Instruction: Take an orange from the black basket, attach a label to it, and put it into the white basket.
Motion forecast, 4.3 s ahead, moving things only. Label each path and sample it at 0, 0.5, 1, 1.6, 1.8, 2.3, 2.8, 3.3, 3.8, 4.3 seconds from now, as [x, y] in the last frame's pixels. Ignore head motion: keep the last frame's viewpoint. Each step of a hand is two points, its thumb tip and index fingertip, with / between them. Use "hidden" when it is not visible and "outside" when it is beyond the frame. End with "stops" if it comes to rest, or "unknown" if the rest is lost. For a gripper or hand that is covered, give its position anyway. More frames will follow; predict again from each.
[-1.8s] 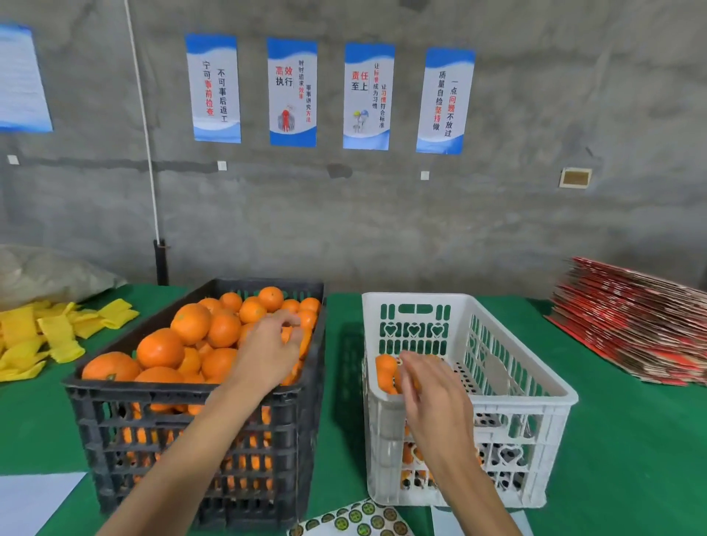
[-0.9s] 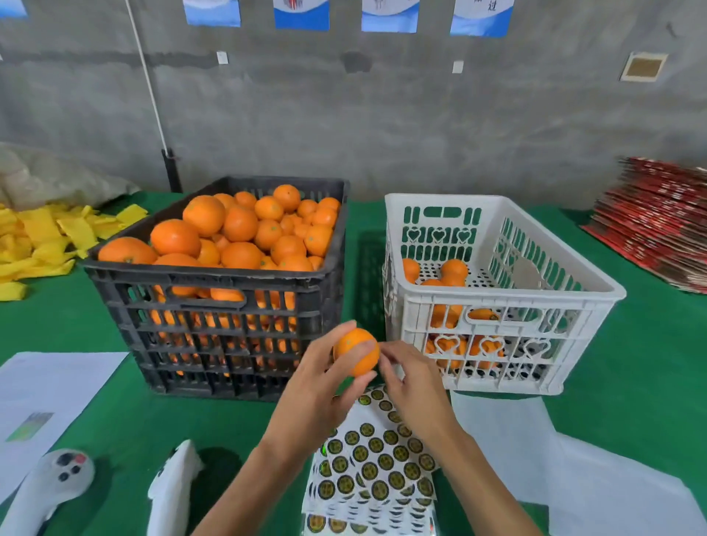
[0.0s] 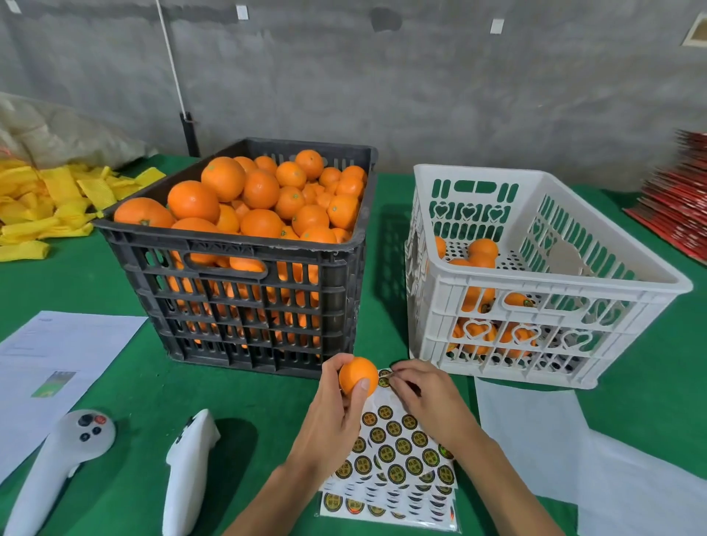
orange: [358, 377] [361, 378] [361, 378] [364, 380] [363, 380] [364, 376] [407, 293] [458, 232] hidden hidden
orange: hidden hidden hidden hidden hidden hidden hidden hidden [327, 236] [377, 280]
sheet of round stickers: [395, 437] [403, 431] [403, 431] [410, 434] [411, 436] [416, 432] stops
left hand: [368, 382]/[359, 362] [370, 382]/[360, 359] [369, 383]/[360, 361] [373, 384]/[365, 364] [372, 384]/[363, 362] [372, 374]/[366, 359] [399, 274]/[403, 271] [340, 211]/[335, 196] [325, 244]/[332, 220] [394, 310]/[379, 257]
right hand: [393, 380]/[388, 375] [406, 399]/[406, 384] [409, 409]/[409, 392] [409, 406]/[408, 392] [411, 399]/[406, 390] [433, 370]/[424, 372] [400, 323]/[418, 264] [458, 240]/[455, 222] [419, 278]/[420, 254] [407, 309]/[406, 280]

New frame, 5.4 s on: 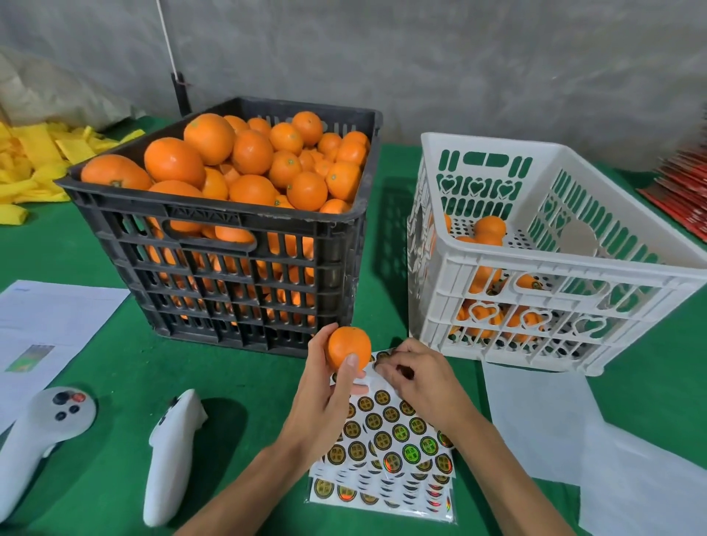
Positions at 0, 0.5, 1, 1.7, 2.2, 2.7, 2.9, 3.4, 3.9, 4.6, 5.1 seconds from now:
orange: [348, 349] [349, 350] [361, 353] [361, 354] [358, 353] [409, 289] [488, 220] hidden hidden hidden hidden
orange: [173, 162] [173, 162] [173, 162] [173, 162] [173, 162] [173, 162] [173, 162] [173, 162] [176, 154] [365, 297] [343, 360]
sheet of round stickers: [389, 420] [389, 423] [392, 423] [390, 421] [403, 424] [403, 424] [403, 424] [403, 424] [403, 424] [403, 424] [386, 419]
left hand: [354, 358]/[341, 325] [357, 360]/[342, 325] [362, 363]/[348, 327] [361, 360]/[350, 327] [359, 356]/[351, 326] [422, 290]/[408, 254] [490, 202]/[505, 197] [379, 147]/[380, 126] [204, 172]/[175, 139] [388, 328]/[358, 255] [343, 366]/[339, 333]
right hand: [377, 367]/[377, 358] [386, 390]/[383, 376] [389, 392]/[381, 378] [379, 396]/[376, 375] [392, 360]/[385, 357] [422, 304]/[425, 258] [510, 220]/[499, 185] [422, 197]/[419, 168] [242, 153]/[246, 111] [405, 311]/[400, 265] [379, 368]/[381, 346]

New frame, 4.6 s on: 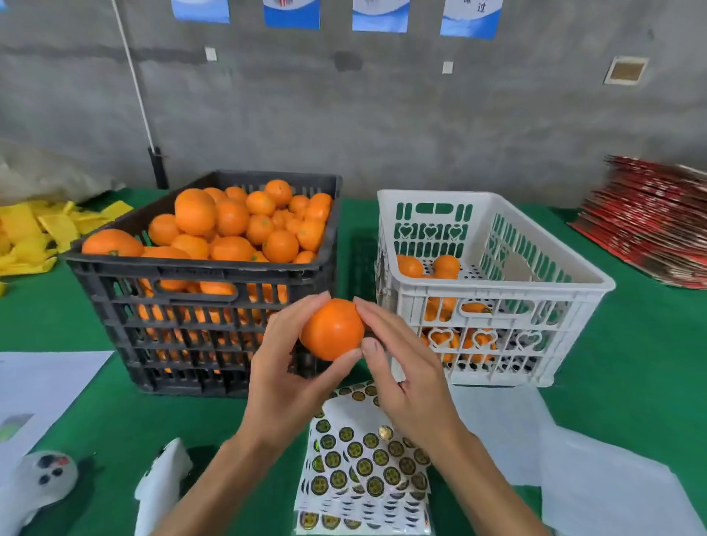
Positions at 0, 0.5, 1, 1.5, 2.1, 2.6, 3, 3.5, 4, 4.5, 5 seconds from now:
orange: [333, 329] [323, 393] [336, 401] [343, 404] [334, 400] [327, 381] [422, 264] [455, 253] hidden hidden hidden
orange: [113, 244] [113, 244] [113, 244] [113, 244] [113, 244] [113, 244] [113, 244] [113, 244] [113, 244] [133, 246] [338, 301]
sheet of round stickers: [362, 442] [367, 447] [370, 456] [375, 457] [369, 460] [375, 383] stops
left hand: [354, 353]/[326, 297] [323, 397]/[318, 369] [336, 404]/[328, 375] [342, 410]/[336, 378] [323, 395]/[328, 379] [316, 375]/[330, 359] [404, 258]/[402, 242] [318, 214]/[332, 225] [191, 236]/[170, 227] [173, 230]/[162, 240] [363, 301]/[357, 287]
right hand: [366, 338]/[359, 302] [358, 401]/[359, 381] [360, 413]/[355, 401] [361, 402]/[357, 407] [364, 406]/[365, 414] [348, 389]/[342, 368] [408, 281]/[434, 240] [456, 263]/[449, 248] [345, 269]/[341, 246] [347, 271]/[341, 250] [358, 301]/[349, 269]

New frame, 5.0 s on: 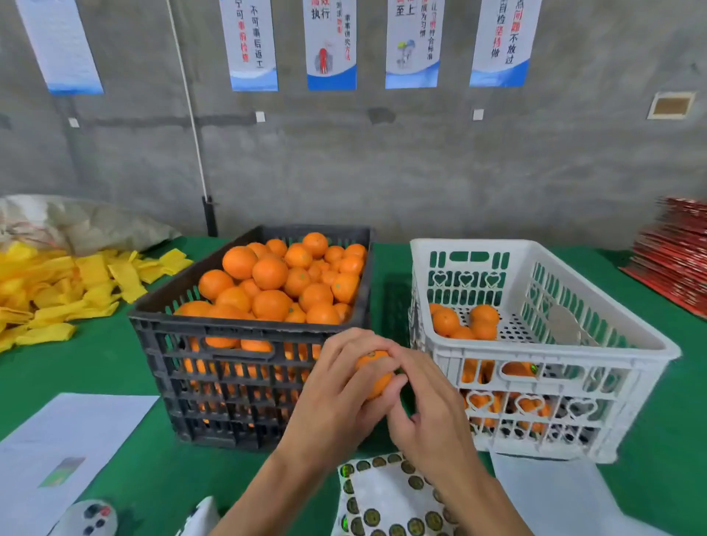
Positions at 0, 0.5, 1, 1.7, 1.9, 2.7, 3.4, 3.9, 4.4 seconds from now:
orange: [374, 374] [383, 468] [390, 471] [389, 472] [386, 466] [482, 341] [514, 337] stops
orange: hidden hidden hidden hidden hidden hidden [372, 285] [393, 461] [389, 456]
sheet of round stickers: [389, 500] outside outside outside outside outside outside outside outside
left hand: [399, 375]/[393, 360] [392, 445]/[396, 446] [395, 451]/[398, 446] [395, 449]/[397, 446] [388, 440]/[397, 440] [344, 286]/[344, 283] [388, 309]/[381, 266] [412, 480]/[402, 435] [402, 470]/[386, 428]
right hand: [394, 374]/[385, 340] [409, 511]/[411, 467] [423, 490]/[413, 487] [424, 487]/[416, 494] [428, 452]/[419, 448] [458, 330]/[472, 308] [408, 351]/[405, 315] [422, 482]/[413, 473] [412, 485]/[408, 481]

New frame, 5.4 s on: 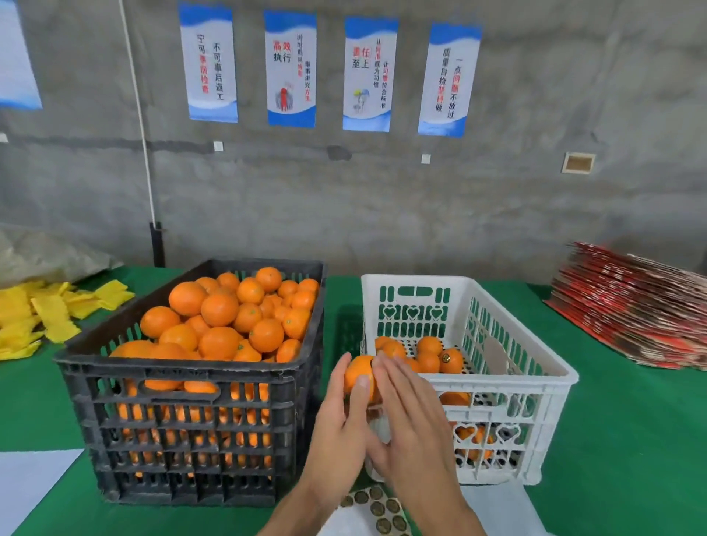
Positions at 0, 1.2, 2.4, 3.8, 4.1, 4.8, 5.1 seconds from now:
orange: hidden hidden [340, 500] [334, 496] [333, 496] [333, 488] [334, 458]
sheet of round stickers: [370, 514] hidden outside outside outside outside outside
left hand: [366, 379]/[353, 348] [200, 352]/[180, 339] [348, 502]/[340, 460] [339, 493]/[335, 460] [338, 492]/[334, 459] [332, 480]/[333, 456] [331, 452]/[336, 423]
right hand: [361, 416]/[378, 362] [258, 343]/[258, 334] outside/[365, 505] [366, 534]/[367, 513] [367, 529]/[365, 513] [354, 484]/[347, 476] [349, 451]/[361, 413]

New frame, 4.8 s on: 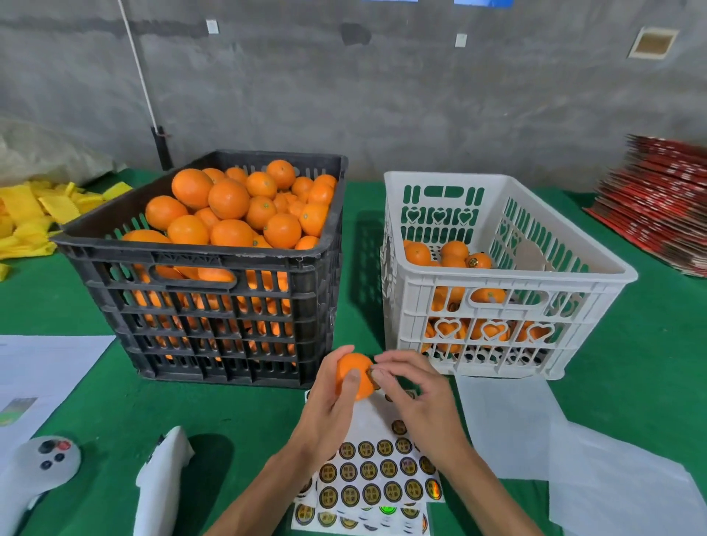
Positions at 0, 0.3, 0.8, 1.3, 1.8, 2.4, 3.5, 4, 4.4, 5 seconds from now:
orange: [356, 376] [358, 348] [466, 212] hidden hidden hidden hidden hidden hidden hidden
orange: hidden hidden hidden hidden [238, 237] [300, 189] [361, 375] stops
sheet of round stickers: [373, 453] [373, 453] [373, 453] [373, 453] [373, 453] [373, 453] [374, 452] [376, 450] [373, 457] [378, 467]
left hand: [355, 369]/[355, 348] [355, 342]/[359, 316] [475, 207]/[468, 188] [322, 195]/[323, 184] [257, 242]/[227, 194] [329, 221]/[301, 151] [383, 387]/[353, 351] [376, 383]/[349, 351] [370, 382]/[347, 353] [372, 384]/[353, 352]
right hand: [377, 373]/[371, 366] [375, 341]/[388, 305] [485, 216]/[478, 188] [356, 208]/[345, 188] [270, 214]/[260, 210] [314, 200]/[323, 156] [387, 394]/[383, 398] [386, 399]/[383, 397] [381, 411]/[383, 392] [380, 417]/[380, 396]

